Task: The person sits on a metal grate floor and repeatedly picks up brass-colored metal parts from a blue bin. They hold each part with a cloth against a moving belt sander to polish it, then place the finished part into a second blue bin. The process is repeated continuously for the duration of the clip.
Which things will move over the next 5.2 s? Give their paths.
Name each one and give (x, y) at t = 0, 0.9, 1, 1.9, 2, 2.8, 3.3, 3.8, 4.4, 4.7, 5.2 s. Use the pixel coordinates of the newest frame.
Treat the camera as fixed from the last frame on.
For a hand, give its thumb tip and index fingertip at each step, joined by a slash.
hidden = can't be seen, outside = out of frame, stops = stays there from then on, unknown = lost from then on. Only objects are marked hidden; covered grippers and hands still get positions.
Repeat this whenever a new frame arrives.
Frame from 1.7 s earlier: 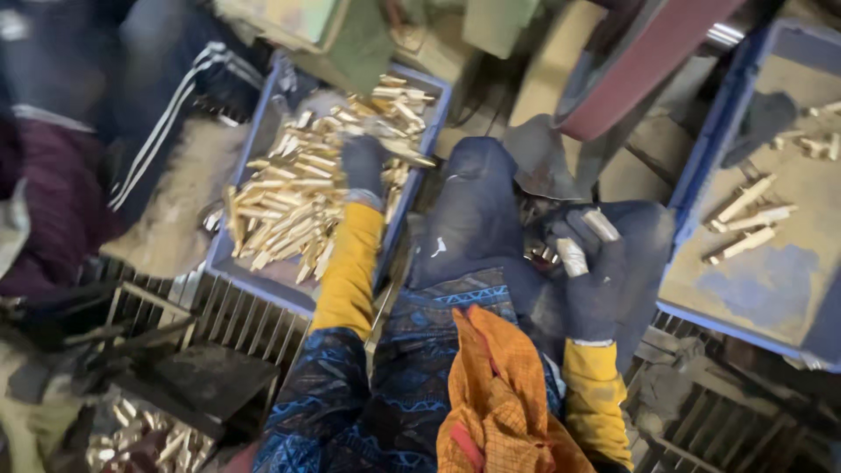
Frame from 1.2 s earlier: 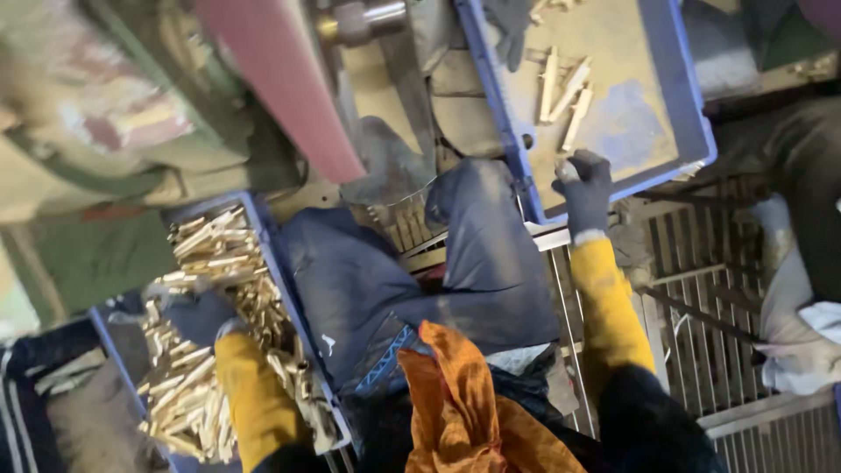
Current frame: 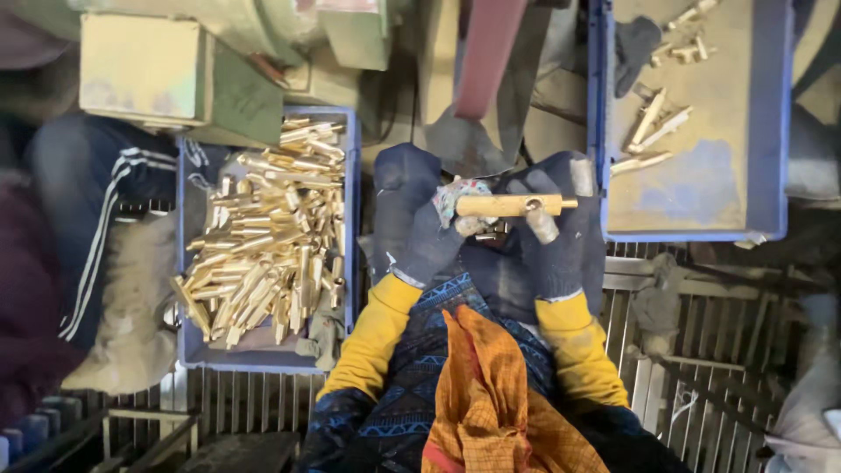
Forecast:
brass part: (513, 205) (433, 174) (435, 172) (469, 138) (469, 137) (467, 171) (497, 170) (506, 131) (507, 127) (515, 103) (509, 170)
small multicolored cloth: (453, 200) (392, 182) (395, 182) (419, 139) (418, 139) (440, 142) (432, 190) (463, 128) (477, 132) (479, 106) (468, 177)
left hand: (482, 218)/(478, 193) (405, 187)/(404, 177) (407, 182)/(406, 175) (435, 141)/(428, 129) (433, 140)/(430, 131) (440, 144)/(449, 137) (447, 197)/(444, 174) (464, 142)/(461, 124) (468, 136)/(466, 121) (477, 110)/(477, 98) (486, 189)/(477, 163)
right hand: (535, 203)/(550, 181) (446, 182)/(456, 163) (450, 176)/(457, 162) (476, 142)/(483, 129) (475, 145)/(487, 129) (471, 192)/(492, 162) (527, 145)/(500, 136) (551, 112)/(537, 118) (528, 138)/(533, 129) (543, 85)/(531, 89) (553, 144)/(543, 144)

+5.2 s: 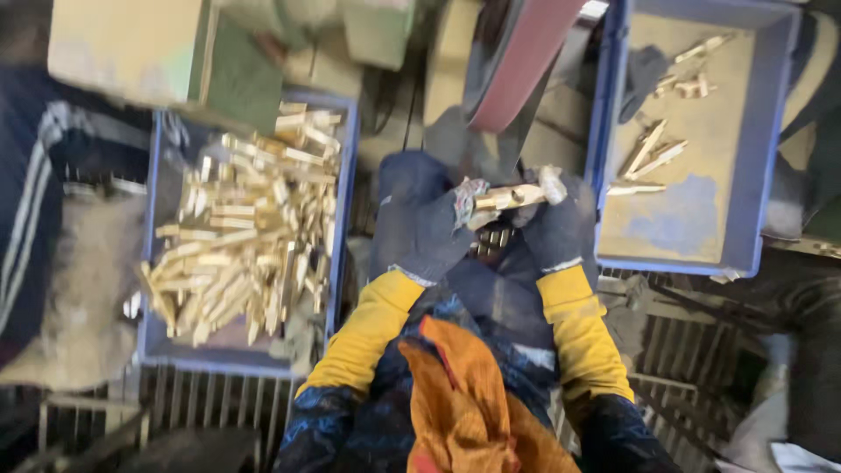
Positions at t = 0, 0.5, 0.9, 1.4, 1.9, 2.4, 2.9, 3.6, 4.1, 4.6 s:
brass part: (510, 198) (488, 178) (484, 182) (495, 222) (480, 222) (459, 152) (439, 165) (486, 198) (457, 250) (434, 246)
small multicolored cloth: (468, 202) (451, 184) (456, 177) (433, 188) (411, 200) (407, 144) (399, 160) (428, 230) (415, 207) (383, 245)
left hand: (485, 215)/(478, 189) (454, 184)/(457, 178) (457, 177)/(465, 171) (440, 206)/(442, 183) (431, 221)/(427, 196) (414, 149)/(419, 137) (411, 155)/(404, 148) (451, 245)/(439, 206) (422, 220)/(424, 209) (392, 249)/(398, 231)
right hand: (554, 176)/(543, 175) (522, 160)/(514, 160) (491, 193)/(510, 187) (500, 236)/(521, 210) (521, 236)/(517, 195) (502, 156)/(491, 147) (458, 169)/(450, 171) (531, 168)/(497, 151) (472, 221)/(439, 245) (454, 253)/(446, 233)

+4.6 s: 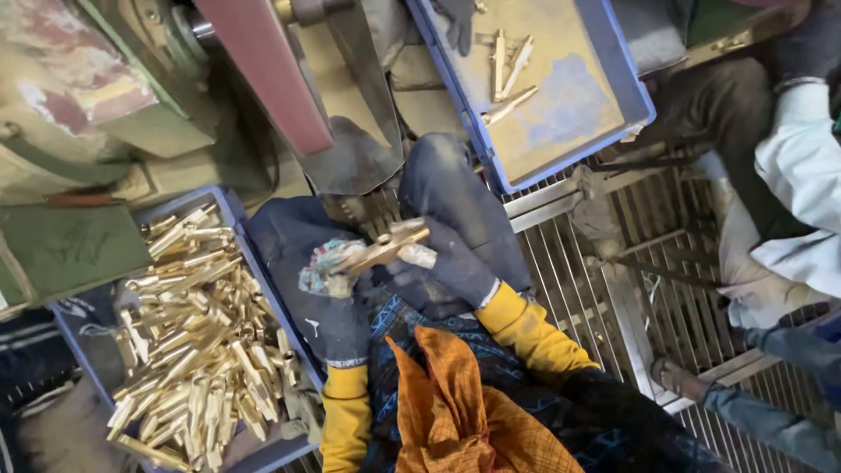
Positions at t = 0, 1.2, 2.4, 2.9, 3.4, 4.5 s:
brass part: (385, 248) (374, 164) (519, 221) (400, 154) (395, 149) (400, 157)
small multicolored cloth: (330, 267) (337, 174) (462, 231) (354, 172) (345, 172) (351, 177)
left hand: (340, 268)/(343, 246) (366, 164)/(335, 151) (504, 241)/(506, 212) (369, 180)/(369, 165) (364, 174)/(357, 162) (366, 176)/(361, 162)
right hand: (409, 250)/(396, 228) (385, 157)/(367, 158) (538, 225)/(535, 195) (432, 163)/(447, 136) (414, 158)/(422, 137) (415, 160)/(427, 136)

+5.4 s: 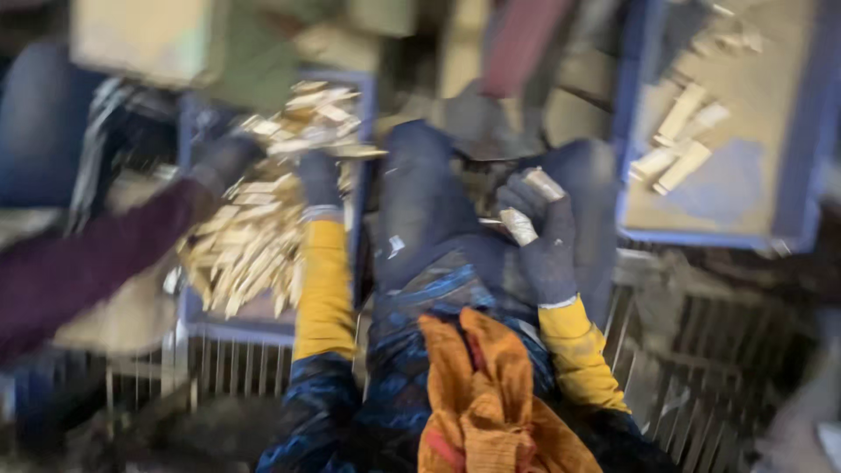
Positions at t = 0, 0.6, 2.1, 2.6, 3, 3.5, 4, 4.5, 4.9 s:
brass part: (682, 168) (606, 164) (569, 174) (548, 173) (557, 179) (555, 185) (530, 181) (536, 196) (548, 233)
small multicolored cloth: (305, 137) (205, 247) (515, 172) (491, 173) (503, 177) (501, 183) (459, 175) (502, 175) (525, 163)
left hand: (329, 144)/(324, 141) (218, 239)/(216, 246) (527, 179)/(526, 168) (507, 177)/(508, 167) (520, 186)/(515, 171) (521, 201)/(508, 175) (464, 173)/(460, 167) (497, 175)/(509, 173) (520, 187)/(522, 172)
right hand: (508, 214)/(529, 177) (583, 187)/(604, 183) (585, 181)/(591, 170) (555, 180)/(566, 167) (566, 194)/(579, 180) (556, 197)/(563, 172) (528, 192)/(544, 170) (543, 221)/(559, 198) (566, 210)/(532, 211)

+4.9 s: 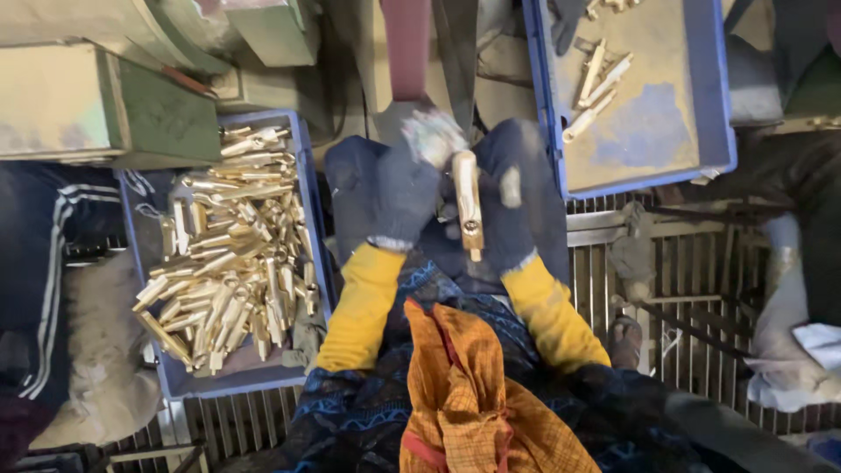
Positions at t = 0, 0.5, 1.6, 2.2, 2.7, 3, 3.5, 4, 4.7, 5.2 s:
brass part: (468, 204) (482, 186) (470, 104) (454, 107) (477, 118) (469, 124) (492, 173) (420, 113) (469, 156) (521, 102)
small multicolored cloth: (431, 134) (422, 197) (432, 115) (427, 120) (427, 121) (444, 124) (422, 160) (372, 113) (418, 163) (471, 106)
left hand: (429, 161)/(430, 144) (438, 209)/(434, 179) (440, 113)/(438, 103) (441, 140)/(427, 117) (426, 125)/(421, 110) (457, 137)/(463, 125) (429, 186)/(430, 153) (378, 111)/(385, 104) (436, 177)/(428, 143) (471, 106)/(482, 101)
right hand: (487, 177)/(456, 182) (537, 162)/(525, 132) (504, 86)/(498, 88) (480, 85)/(470, 86) (481, 121)/(497, 108) (476, 135)/(483, 117) (522, 185)/(532, 153) (461, 118)/(449, 108) (485, 162)/(501, 125) (543, 99)/(555, 102)

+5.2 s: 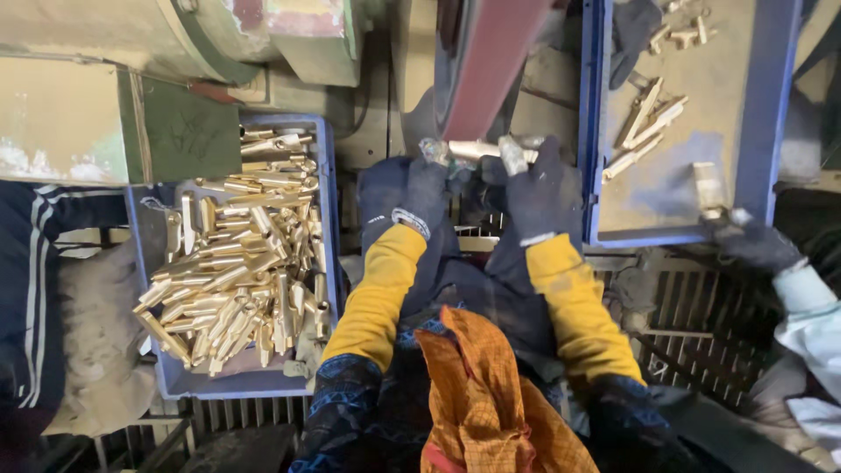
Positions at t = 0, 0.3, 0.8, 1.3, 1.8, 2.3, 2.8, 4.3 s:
brass part: (489, 151) (482, 159) (454, 223) (460, 161) (454, 142) (450, 149) (458, 151) (504, 146)
small multicolored cloth: (443, 155) (445, 156) (408, 206) (403, 156) (417, 153) (407, 163) (410, 159) (457, 142)
left hand: (443, 155)/(453, 150) (446, 160)/(459, 155) (418, 212)/(409, 193) (419, 178)/(406, 153) (420, 150)/(423, 146) (411, 165)/(410, 151) (415, 166)/(413, 151) (470, 141)/(467, 139)
right hand: (506, 151)/(519, 152) (488, 159)/(507, 153) (478, 197)/(447, 208) (476, 168)/(502, 129) (472, 151)/(482, 138) (465, 155)/(471, 140) (462, 156)/(471, 141) (517, 154)/(537, 143)

